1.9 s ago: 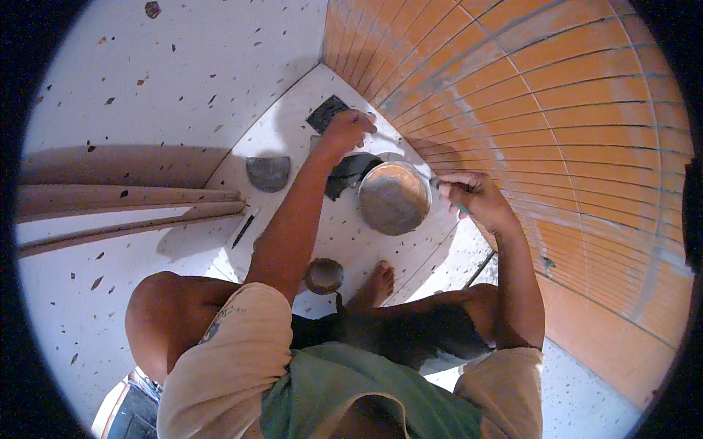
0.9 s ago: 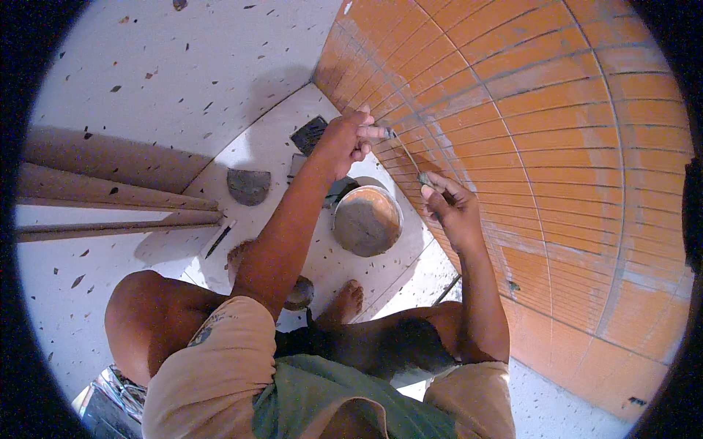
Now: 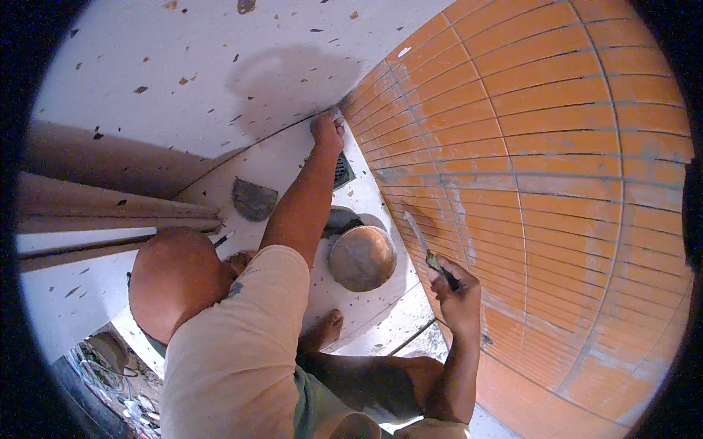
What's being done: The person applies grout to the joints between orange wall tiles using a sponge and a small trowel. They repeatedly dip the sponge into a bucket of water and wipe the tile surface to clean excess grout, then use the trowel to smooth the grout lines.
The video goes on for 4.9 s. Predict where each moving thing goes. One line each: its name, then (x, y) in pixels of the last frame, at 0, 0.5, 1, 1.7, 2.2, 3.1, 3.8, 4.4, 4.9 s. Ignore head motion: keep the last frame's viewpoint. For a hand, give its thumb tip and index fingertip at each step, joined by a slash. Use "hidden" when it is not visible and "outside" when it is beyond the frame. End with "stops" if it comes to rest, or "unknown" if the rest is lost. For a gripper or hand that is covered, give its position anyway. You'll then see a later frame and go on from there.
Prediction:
narrow green-handled trowel knife: (429, 255) (426, 257) (427, 269) (422, 267) (422, 268) (420, 275) (421, 273) (419, 270) (422, 275)
left hand: (333, 111)/(330, 112) (336, 113)/(337, 109) (355, 102)/(357, 103) (341, 113)/(345, 111) (356, 109)/(361, 101) (353, 112)/(353, 109) (343, 110)/(344, 114) (349, 101)/(352, 102) (352, 108)/(355, 108)
right hand: (431, 277)/(435, 262) (428, 280)/(434, 264) (426, 292)/(433, 276) (425, 291)/(431, 271) (424, 294)/(432, 276) stops

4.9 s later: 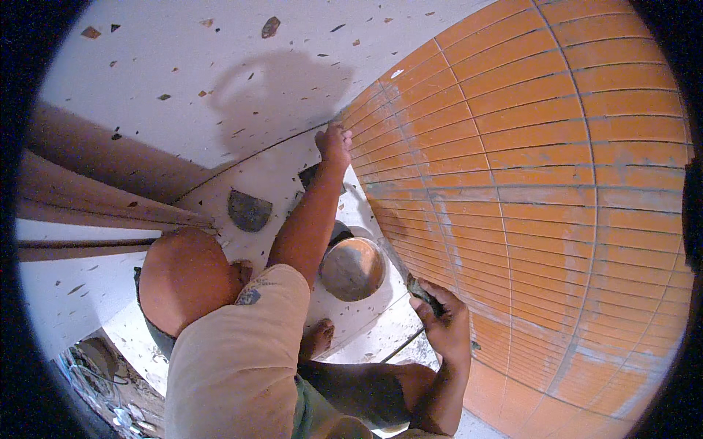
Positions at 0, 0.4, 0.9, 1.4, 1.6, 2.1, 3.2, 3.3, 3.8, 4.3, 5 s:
narrow green-handled trowel knife: (410, 279) (407, 274) (410, 279) (409, 282) (414, 290) (370, 281) (398, 277) (408, 275) (418, 265) (414, 259) (404, 277)
left hand: (337, 121)/(340, 120) (335, 114)/(335, 114) (331, 120)/(329, 120) (350, 105)/(345, 105) (359, 97)/(356, 94) (343, 179)/(343, 170) (372, 213)/(363, 210) (376, 209)/(371, 211) (392, 217)/(390, 216) (391, 198)/(384, 207) (330, 115)/(326, 118)
right hand: (413, 301)/(421, 284) (413, 302)/(420, 284) (414, 302)/(420, 285) (414, 304)/(420, 288) (417, 310)/(424, 292) (379, 292)/(384, 288) (408, 285)/(407, 279) (418, 283)/(414, 275) (425, 275)/(423, 267) (421, 279)/(422, 267) (411, 294)/(411, 282)

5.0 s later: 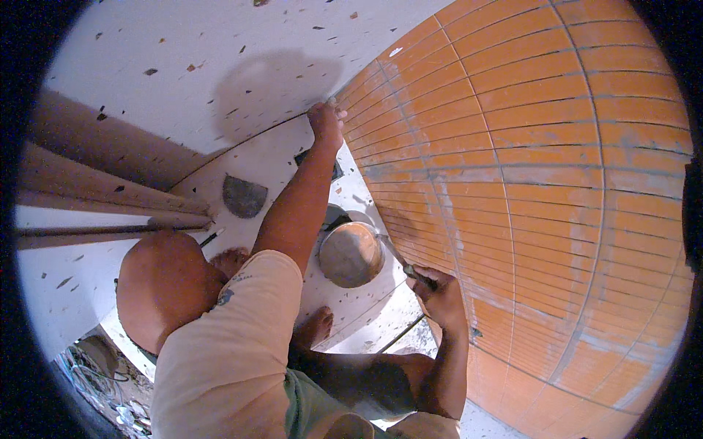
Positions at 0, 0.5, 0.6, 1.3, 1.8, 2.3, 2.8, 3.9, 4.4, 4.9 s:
narrow green-handled trowel knife: (405, 267) (406, 269) (405, 268) (403, 272) (440, 250) (468, 247) (468, 245) (448, 251) (446, 252) (442, 256)
left hand: (335, 102)/(331, 104) (348, 102)/(339, 100) (341, 110)/(329, 109) (348, 97)/(348, 97) (386, 108)/(364, 95) (440, 167)/(426, 145) (433, 156)/(431, 139) (360, 93)/(349, 88) (346, 100)/(340, 98) (371, 85)/(367, 82)
right hand: (412, 284)/(412, 272) (411, 287)/(413, 272) (410, 285)/(412, 271) (410, 290)/(409, 275) (440, 276)/(445, 258) (458, 274)/(471, 255) (456, 271)/(472, 255) (442, 277)/(454, 259) (441, 279)/(452, 260) (437, 283)/(449, 264)

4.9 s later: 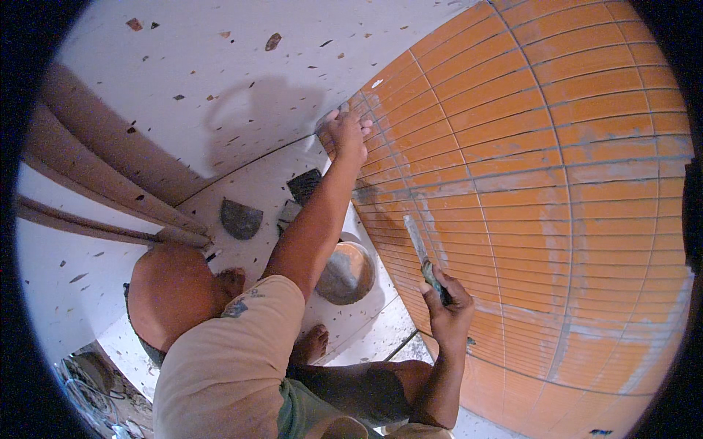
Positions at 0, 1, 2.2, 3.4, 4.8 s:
narrow green-handled trowel knife: (426, 263) (425, 262) (424, 268) (424, 265) (451, 256)
left hand: (352, 111)/(349, 109) (342, 119)/(336, 117) (355, 104)/(358, 102) (355, 102)/(350, 99) (396, 124)/(384, 114)
right hand: (424, 289)/(433, 270) (424, 289)/(432, 271) (421, 292)/(431, 275) (423, 291)/(431, 273) (448, 281)/(456, 265)

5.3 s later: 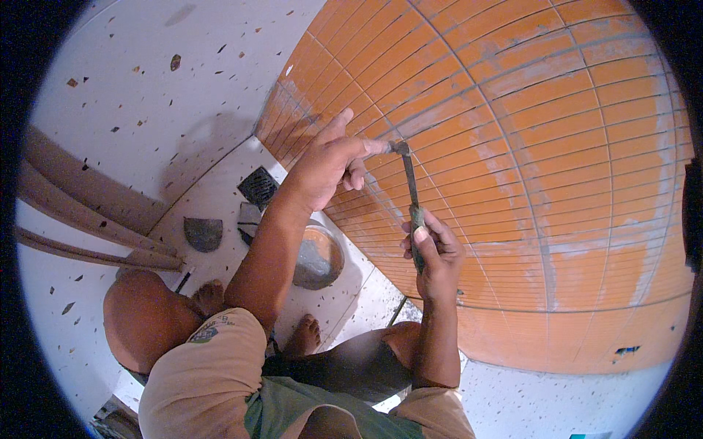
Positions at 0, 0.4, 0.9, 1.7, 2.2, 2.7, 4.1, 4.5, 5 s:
narrow green-handled trowel knife: (415, 207) (413, 204) (407, 202) (394, 210) (386, 212) (385, 213) (382, 217) stops
left hand: (366, 143)/(345, 121) (361, 136)/(347, 118) (330, 123)/(325, 109) (281, 93)/(264, 99) (317, 63)/(291, 63) (276, 102)/(276, 100) (314, 53)/(303, 54) (321, 80)/(308, 61) (323, 49)/(328, 29)
right hand: (417, 232)/(419, 212) (411, 231)/(420, 211) (404, 230)/(413, 211) (398, 235)/(405, 214) (391, 241)/(396, 220) (388, 243)/(394, 221) (386, 242)/(391, 222) (385, 250)/(392, 228) (387, 252)/(396, 226)

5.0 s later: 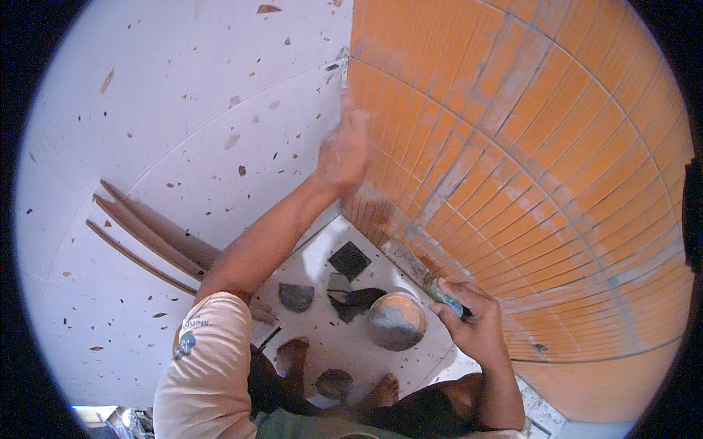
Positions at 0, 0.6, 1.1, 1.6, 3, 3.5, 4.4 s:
narrow green-handled trowel knife: (428, 281) (437, 280) (439, 286) (436, 284) (477, 254) (474, 256) (461, 261)
left hand: (359, 135)/(357, 117) (349, 104)/(344, 94) (346, 136)/(341, 124) (342, 134)/(342, 122) (435, 196)/(430, 191) (429, 187)/(435, 181) (349, 144)/(346, 129)
right hand: (435, 309)/(442, 283) (444, 310)/(452, 284) (445, 314)/(454, 287) (443, 313)/(450, 288) (486, 280)/(480, 261) (477, 283)/(479, 263) (460, 288)/(468, 270)

